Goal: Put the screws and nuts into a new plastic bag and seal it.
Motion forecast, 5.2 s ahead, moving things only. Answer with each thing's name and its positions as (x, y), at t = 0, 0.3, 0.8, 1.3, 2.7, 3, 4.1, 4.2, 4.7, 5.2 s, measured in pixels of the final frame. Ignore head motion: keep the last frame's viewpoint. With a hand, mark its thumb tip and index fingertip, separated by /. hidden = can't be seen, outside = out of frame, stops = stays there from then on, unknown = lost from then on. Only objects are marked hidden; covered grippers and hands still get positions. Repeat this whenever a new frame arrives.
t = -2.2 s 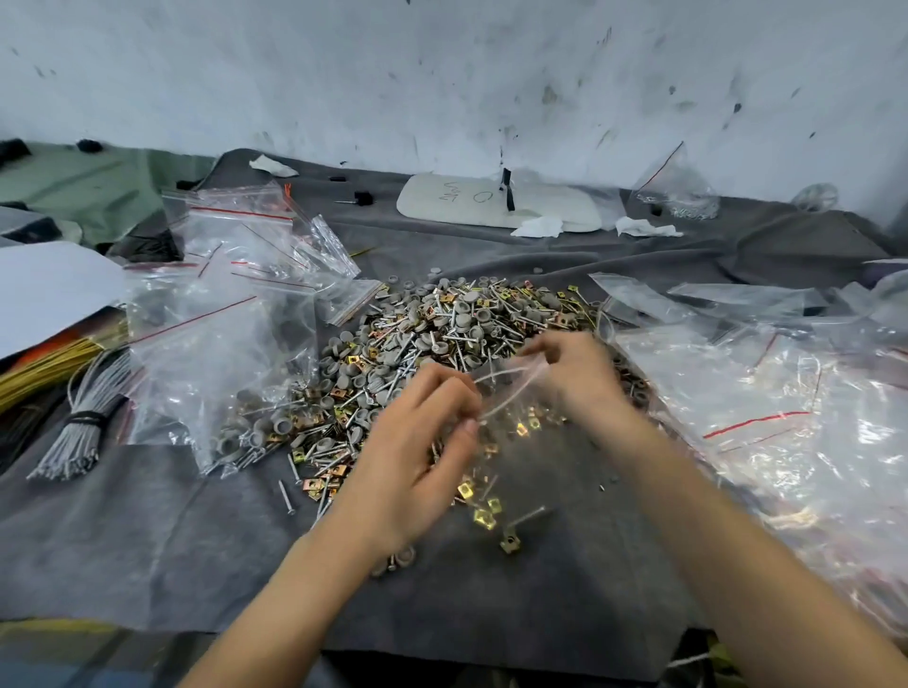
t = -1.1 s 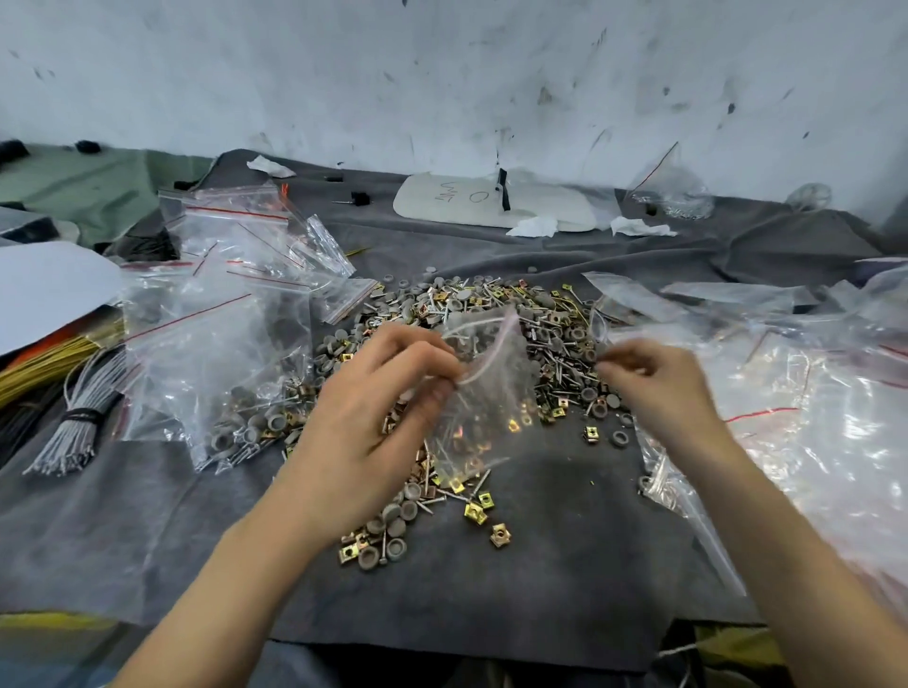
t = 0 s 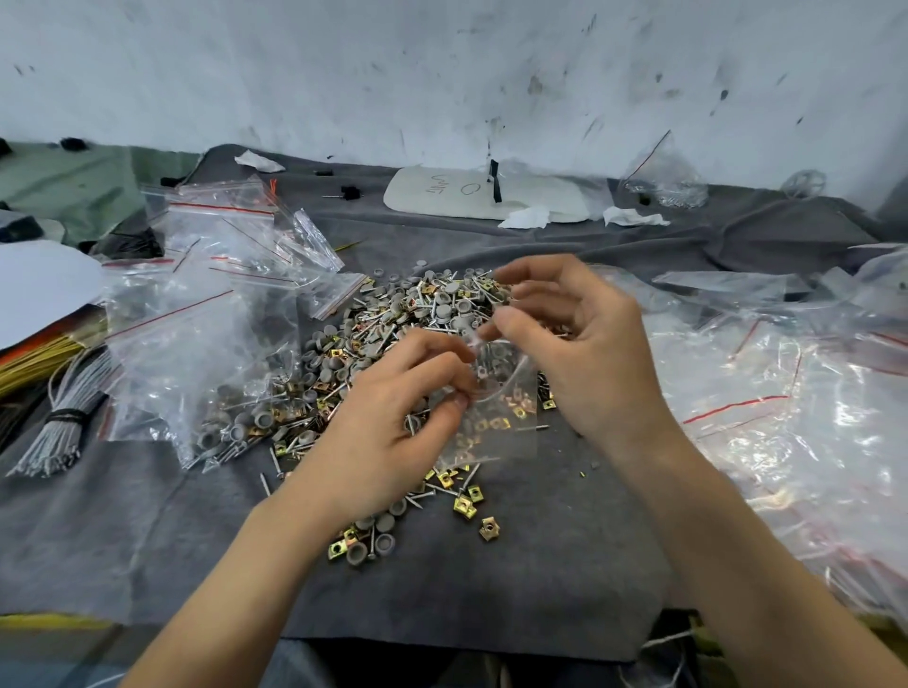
small clear zip bag with red seal: (491, 404) (477, 406) (461, 393) (496, 408) (463, 412) (401, 390) (465, 441) (466, 426) (428, 412) (520, 444)
silver screw: (533, 428) (533, 428) (539, 435) (497, 342) hidden hidden hidden hidden hidden hidden
left hand: (458, 396)/(469, 398) (459, 387)/(469, 392) (428, 366)/(438, 371) (475, 383)/(479, 391) (441, 388)/(443, 402) (368, 360)/(381, 369) (464, 417)/(465, 427) (448, 407)/(450, 420) (404, 393)/(415, 407) (488, 428)/(492, 442)
right hand: (489, 311)/(494, 286) (499, 325)/(490, 313) (542, 429)/(538, 425) (495, 345)/(490, 320) (483, 346)/(486, 345) (506, 349)/(504, 347) (494, 380)/(482, 366) (527, 347)/(512, 317) (483, 491)/(482, 485) (537, 357)/(528, 329)

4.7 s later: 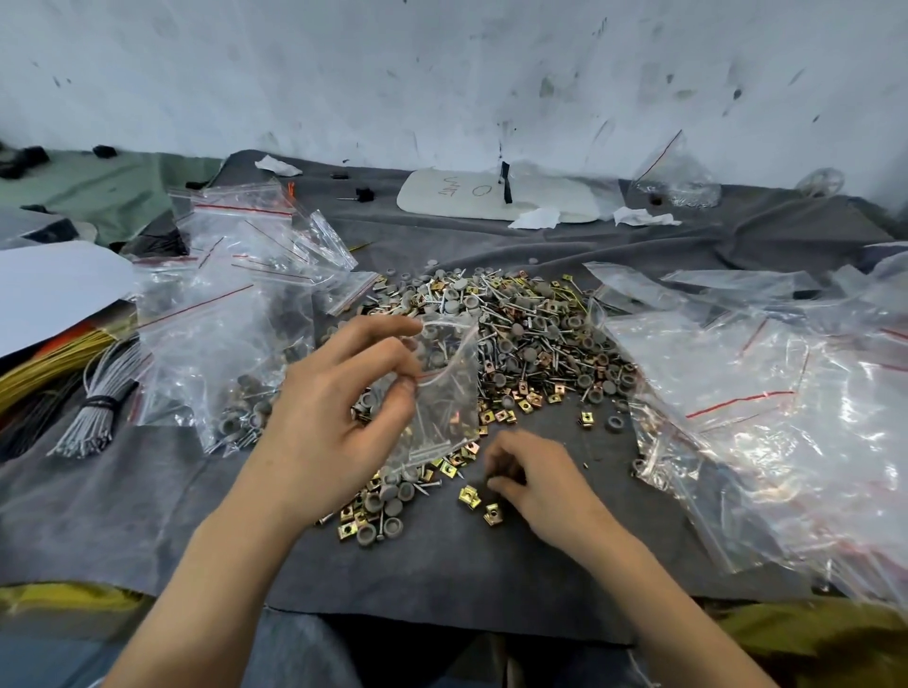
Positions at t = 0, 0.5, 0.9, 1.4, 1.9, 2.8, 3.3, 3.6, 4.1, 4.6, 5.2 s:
small clear zip bag with red seal: (433, 394) (518, 425) (507, 417) (497, 413) (490, 400) (503, 421) (494, 434) (509, 442) (508, 453) (516, 451) (506, 434)
brass square cage nut: (586, 418) (586, 418) (584, 413) (580, 415) (526, 398) (532, 415) (516, 413) (506, 416) (504, 380) (519, 373) (523, 353)
left hand: (410, 376)/(420, 390) (488, 409)/(492, 423) (482, 408)/(487, 423) (462, 397)/(472, 406) (519, 405)/(511, 380) (533, 427)/(523, 416) (521, 421)/(509, 412) (503, 393)/(504, 414) (488, 357)/(504, 378) (520, 387)/(527, 374) (521, 371)/(534, 348)
right hand: (488, 479)/(486, 472) (536, 343)/(527, 316) (584, 412)/(574, 400) (581, 418)/(580, 407) (525, 413)/(541, 390) (549, 418)/(542, 389) (525, 421)/(542, 403) (513, 439)/(533, 416) (506, 394)/(516, 361) (519, 386)/(524, 366) (519, 364)/(539, 357)

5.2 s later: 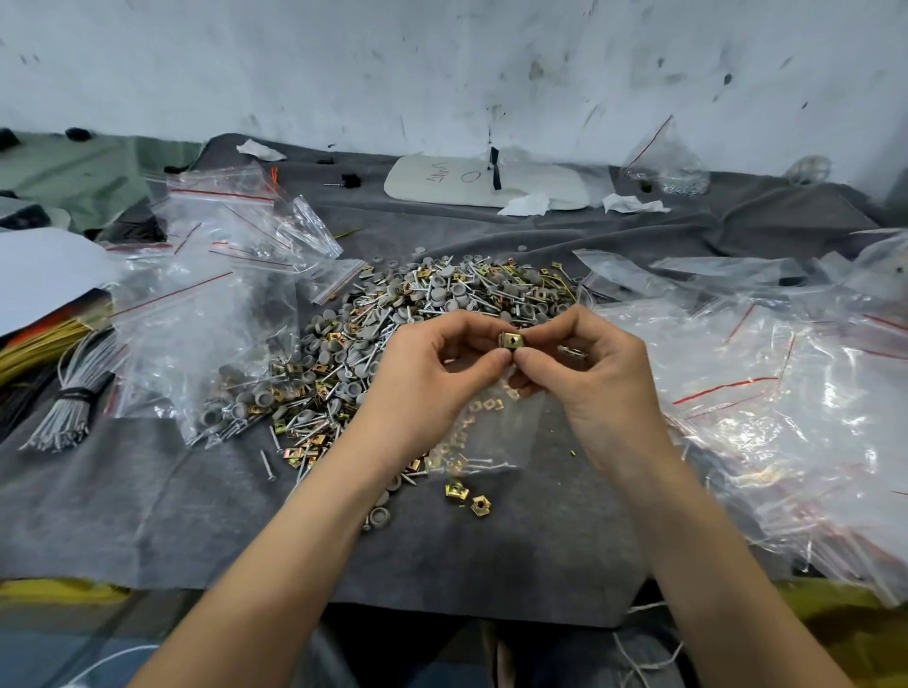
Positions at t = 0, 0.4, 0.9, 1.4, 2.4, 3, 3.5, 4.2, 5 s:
small clear zip bag with red seal: (491, 423) (490, 441) (492, 433) (484, 434) (502, 452) stops
brass square cage nut: (509, 340) (514, 347) (519, 346) (518, 340) (524, 345) (517, 343) (530, 352) (525, 356) (538, 367)
left hand: (507, 358)/(520, 335) (512, 364)/(519, 346) (533, 365)/(535, 336) (517, 349)/(520, 335) (516, 348)/(525, 332) (511, 361)/(534, 341) (515, 352)/(539, 330) (517, 373)/(529, 351) (526, 377)/(539, 360)
right hand: (505, 351)/(524, 344) (514, 359)/(529, 350) (520, 354)/(527, 345) (514, 353)/(522, 342) (524, 358)/(531, 356) (509, 364)/(530, 356) (529, 364)/(525, 339) (522, 376)/(529, 344) (518, 382)/(545, 366)

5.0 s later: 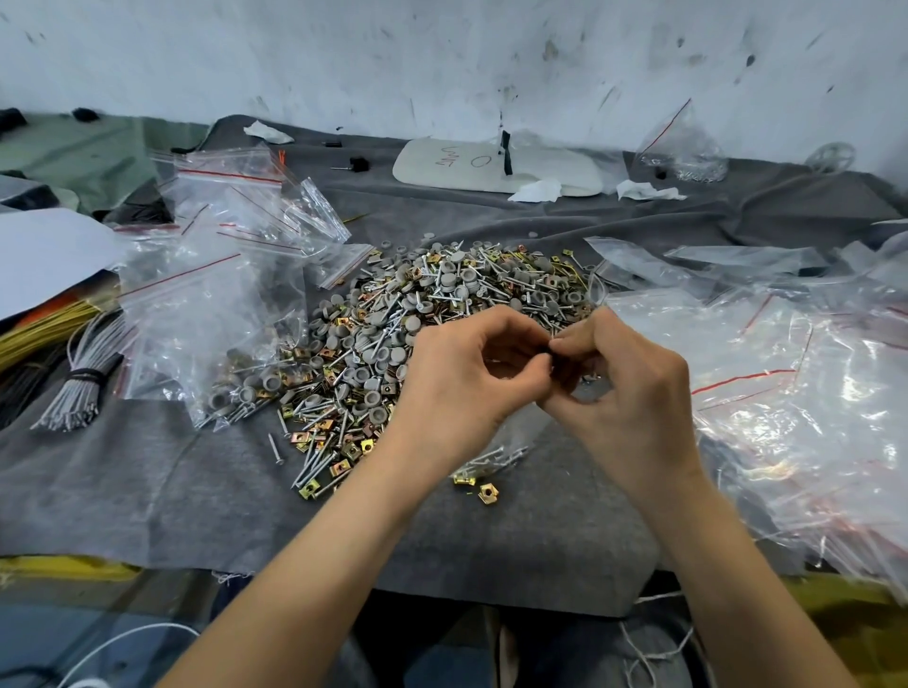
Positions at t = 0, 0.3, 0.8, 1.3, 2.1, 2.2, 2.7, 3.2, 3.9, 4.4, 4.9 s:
brass square cage nut: hidden (562, 342) (562, 353) (562, 363) (562, 357) (561, 356) (562, 357) (557, 360) (558, 353) (550, 348) (551, 344)
left hand: (538, 364)/(552, 347) (548, 355)/(560, 325) (539, 359)/(557, 331) (539, 371)/(551, 341) (538, 363)/(551, 336) (539, 366)/(551, 336) (578, 386)/(568, 349) (565, 373)/(552, 361) (562, 364)/(549, 334) (537, 346)/(536, 332) (536, 364)/(546, 344)
right hand: (529, 370)/(558, 353) (533, 365)/(564, 331) (535, 371)/(566, 343) (542, 384)/(560, 350) (523, 391)/(554, 353) (533, 386)/(553, 351) (536, 395)/(556, 354) (535, 398)/(547, 360) (565, 357)/(543, 340) (539, 369)/(547, 333) (543, 362)/(557, 336)

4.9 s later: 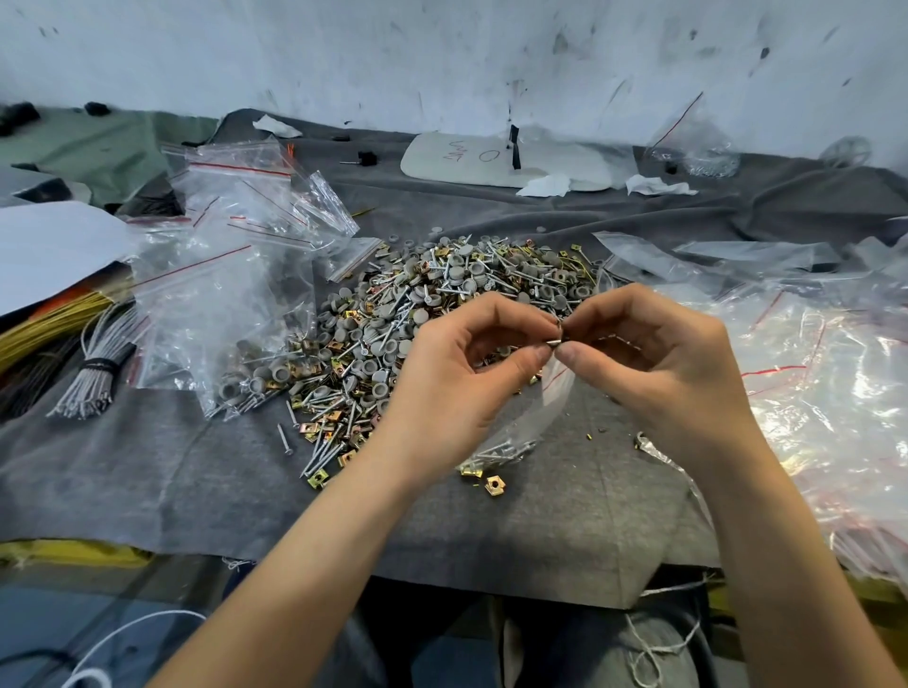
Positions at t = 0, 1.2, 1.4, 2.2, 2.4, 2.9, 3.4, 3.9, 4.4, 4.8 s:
brass square cage nut: (555, 338) (562, 358) (558, 354) (540, 341) (533, 345) (538, 348) (543, 350) (553, 337) (443, 306) hidden
brass square cage nut: (560, 335) (568, 358) (565, 355) (556, 347) (543, 348) (548, 348) (553, 349) (561, 336) (646, 307) (609, 368)
left hand: (544, 356)/(556, 335) (565, 366)/(560, 340) (534, 343)/(537, 332) (540, 355)/(554, 333) (531, 361)/(553, 336) (510, 373)/(530, 352) (470, 361)/(507, 353) (540, 332)/(551, 325) (448, 322)/(453, 307) (561, 352)/(523, 378)
right hand: (552, 353)/(566, 326) (560, 381)/(568, 357) (531, 409)/(546, 393) (550, 353)/(553, 338) (538, 356)/(545, 343) (513, 372)/(529, 366) (558, 353)/(573, 352) (557, 348)/(569, 354) (643, 327)/(651, 329) (607, 360)/(600, 389)

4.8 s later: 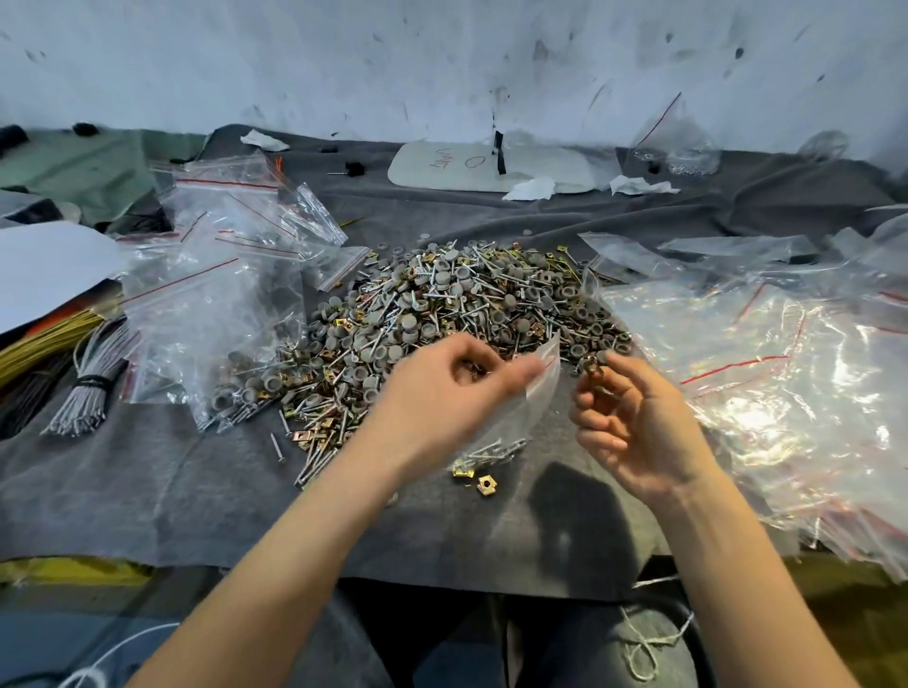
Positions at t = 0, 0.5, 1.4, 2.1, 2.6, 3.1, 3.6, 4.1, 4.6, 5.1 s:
small clear zip bag with red seal: (511, 414) (507, 332) (491, 408) (499, 403) (483, 379) (478, 380) (505, 404) (514, 415) (515, 414) (507, 417)
brass square cage nut: (592, 365) (564, 398) hidden hidden hidden hidden hidden hidden hidden hidden
left hand: (539, 349)/(507, 377) (484, 283)/(482, 312) (481, 341)/(478, 352) (489, 336)/(494, 354) (468, 342)/(484, 349) (462, 359)/(477, 361) (468, 354)/(479, 373) (473, 371)/(486, 367) (477, 376)/(495, 339) (473, 370)/(506, 359)
right hand: (590, 357)/(584, 385) (563, 395)/(539, 407) (517, 349)/(521, 333) (521, 340)/(512, 330) (441, 399)/(462, 360) (456, 393)/(464, 380) (552, 315)/(546, 287) (532, 354)/(521, 334) (526, 375)/(517, 371) (504, 378)/(503, 359)

